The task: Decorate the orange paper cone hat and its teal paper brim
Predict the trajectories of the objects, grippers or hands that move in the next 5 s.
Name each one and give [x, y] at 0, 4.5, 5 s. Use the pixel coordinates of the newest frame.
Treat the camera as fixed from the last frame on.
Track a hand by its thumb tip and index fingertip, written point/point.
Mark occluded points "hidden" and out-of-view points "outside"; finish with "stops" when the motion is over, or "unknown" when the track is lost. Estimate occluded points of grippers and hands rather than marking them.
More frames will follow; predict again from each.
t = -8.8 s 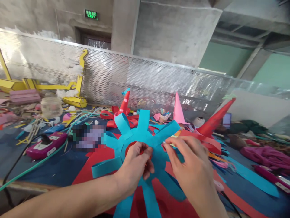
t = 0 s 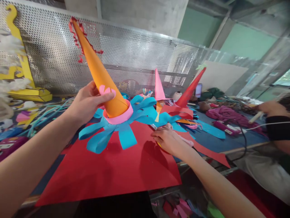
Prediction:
orange paper cone hat with teal looped brim: [113, 102] [118, 129] [119, 134]
left hand: [116, 93]/[112, 88] [109, 128]/[118, 122] [115, 129]/[119, 118]
right hand: [157, 136]/[152, 140] [120, 127]/[125, 113] [128, 132]/[122, 119]

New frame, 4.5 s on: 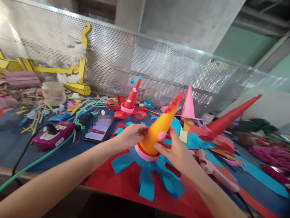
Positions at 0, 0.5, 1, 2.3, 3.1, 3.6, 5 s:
orange paper cone hat with teal looped brim: [152, 142] [157, 150] [155, 149] [156, 150] [154, 141] [153, 140] [152, 136]
left hand: [143, 138]/[152, 134] [155, 144]/[157, 131] [154, 149]/[155, 135] [163, 147]/[163, 130] [163, 137]/[157, 122] [154, 134]/[152, 120] [168, 209]/[160, 174]
right hand: [156, 141]/[160, 127] [169, 151]/[160, 133] [160, 152]/[157, 135] [174, 143]/[169, 123] [175, 141]/[171, 133] [171, 144]/[167, 147] [174, 162]/[162, 163]

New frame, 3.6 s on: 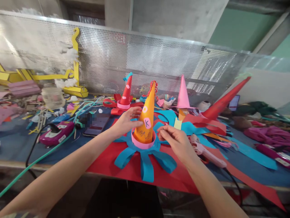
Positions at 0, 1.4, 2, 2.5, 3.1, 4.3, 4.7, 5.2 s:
left hand: [144, 123]/[142, 111] [158, 183]/[154, 158] [152, 177]/[155, 160] [148, 191]/[148, 161] [150, 190]/[147, 161] [151, 198]/[146, 162] [150, 199]/[146, 161] [148, 194]/[146, 161]
right hand: [160, 130]/[157, 133] [166, 147]/[156, 149] [163, 145]/[153, 148] [168, 150]/[154, 149] [164, 154]/[147, 152] [168, 155]/[151, 152] [165, 154]/[149, 151] [166, 154]/[151, 154]

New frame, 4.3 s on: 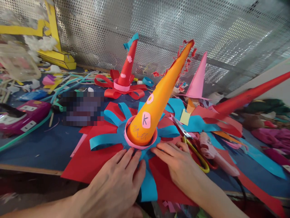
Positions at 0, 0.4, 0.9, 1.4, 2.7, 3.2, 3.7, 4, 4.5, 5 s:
orange paper cone hat with teal looped brim: [145, 121] [145, 121] [146, 121] [146, 120] [144, 120] [145, 121] [144, 94] [153, 92] [148, 118] [147, 121]
left hand: [146, 212]/[145, 162] [146, 211]/[144, 162] [145, 210]/[144, 164] [144, 213]/[143, 164] [139, 210]/[142, 163] [145, 137]/[134, 96] [155, 104]/[147, 61] [164, 103]/[161, 70] [151, 129]/[159, 101] [154, 132]/[161, 106]
right hand: [174, 159]/[152, 152] [170, 156]/[150, 150] [172, 159]/[152, 154] [162, 158]/[159, 162] [165, 169]/[160, 173] unknown

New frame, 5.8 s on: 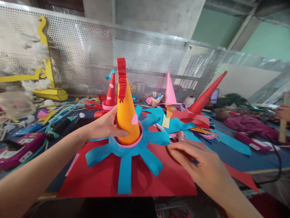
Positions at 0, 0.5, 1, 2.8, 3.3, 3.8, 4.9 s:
orange paper cone hat with teal looped brim: [127, 126] [128, 129] [121, 132] [120, 105] [134, 125] [133, 126] [136, 139]
left hand: [129, 134]/[133, 114] [128, 139]/[135, 121] [122, 142]/[129, 121] [128, 100]/[123, 89] [142, 124]/[135, 112] [133, 113]/[129, 109] [144, 135]/[142, 120]
right hand: [172, 150]/[167, 150] [147, 143]/[147, 143] [138, 145]/[138, 145] unknown

